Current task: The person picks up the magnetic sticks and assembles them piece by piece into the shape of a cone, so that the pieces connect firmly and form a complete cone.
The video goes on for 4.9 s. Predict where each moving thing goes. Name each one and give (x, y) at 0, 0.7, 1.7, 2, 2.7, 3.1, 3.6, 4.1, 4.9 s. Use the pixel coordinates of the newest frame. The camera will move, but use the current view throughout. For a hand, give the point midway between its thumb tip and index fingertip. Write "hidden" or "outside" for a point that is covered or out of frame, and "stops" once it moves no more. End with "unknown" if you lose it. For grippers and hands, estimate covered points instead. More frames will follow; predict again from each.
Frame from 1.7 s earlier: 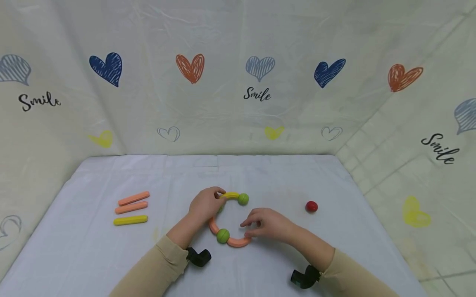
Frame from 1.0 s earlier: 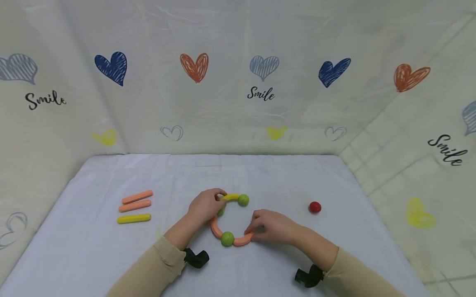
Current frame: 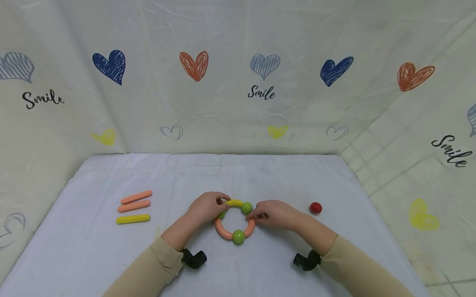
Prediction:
left hand: (235, 205) (236, 205) (228, 207) (227, 208) (226, 208) (217, 206) (181, 210) (157, 214) (149, 217)
right hand: (257, 223) (257, 212) (246, 203) (242, 201) (243, 202) (245, 204) stops

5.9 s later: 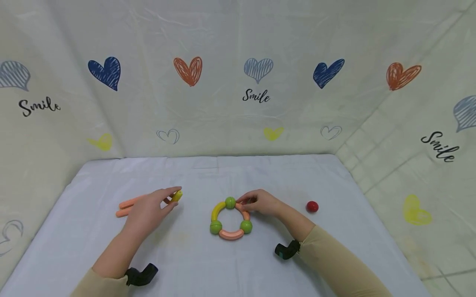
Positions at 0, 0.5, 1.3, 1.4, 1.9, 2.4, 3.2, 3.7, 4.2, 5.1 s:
straight yellow magnetic stick: (175, 198) (215, 190) (231, 191) (231, 191) (232, 195) stops
straight pink magnetic stick: (126, 212) (126, 212) (126, 212) (126, 212) (126, 212) (126, 212) (133, 210) (135, 210) (135, 210) (173, 209)
left hand: (185, 198) (225, 186) (242, 188) (242, 187) (231, 184) (193, 190) (150, 205) (150, 207) (152, 206) (186, 206)

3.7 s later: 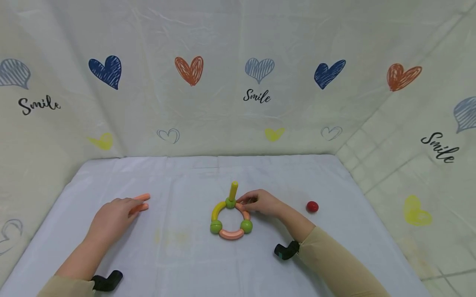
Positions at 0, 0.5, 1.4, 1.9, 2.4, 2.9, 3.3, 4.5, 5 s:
straight pink magnetic stick: (135, 210) (136, 209) (175, 206) (207, 209) (217, 213) (218, 190) stops
left hand: (150, 207) (152, 205) (186, 205) (216, 207) (226, 211) (222, 213) (216, 226) (215, 224) (214, 208)
right hand: (245, 207) (245, 207) (245, 207) (245, 207) (245, 207) (245, 207) (245, 207) (249, 215) (245, 225)

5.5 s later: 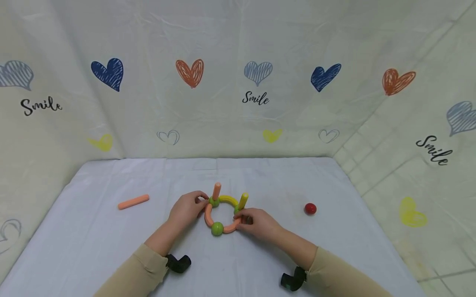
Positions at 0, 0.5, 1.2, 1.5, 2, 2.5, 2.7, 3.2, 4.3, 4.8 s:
straight pink magnetic stick: (134, 201) (134, 201) (134, 201) (135, 201) (135, 201) (138, 199) (139, 196) (156, 201) (215, 211) (218, 217)
left hand: (214, 202) (200, 196) (154, 201) (147, 201) (144, 200) (149, 199) (151, 196) (169, 198) (225, 211) (227, 217)

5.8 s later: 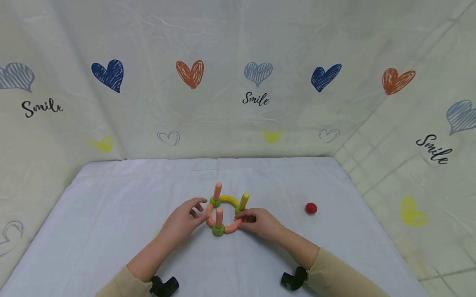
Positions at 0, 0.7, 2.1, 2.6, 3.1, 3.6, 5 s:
red magnetic ball: (311, 208) (311, 208) (311, 208) (311, 206) (308, 202) (291, 194) (247, 191)
right hand: (243, 224) (245, 223) (311, 202) (312, 208) (309, 204) (294, 195) (249, 192)

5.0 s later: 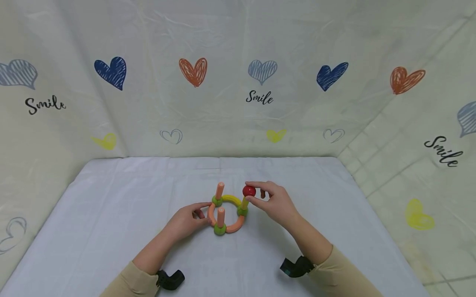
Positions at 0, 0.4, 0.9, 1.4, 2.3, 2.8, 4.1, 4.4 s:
red magnetic ball: (249, 191) (248, 191) (249, 192) (250, 191) (245, 189) (236, 188) (231, 188) (231, 188)
left hand: (217, 213) (215, 209) (215, 200) (222, 188) (230, 191) (233, 193) (221, 198) (219, 208)
right hand: (252, 192) (252, 193) (253, 193) (251, 193) (250, 193) (240, 191) (235, 190) (235, 190)

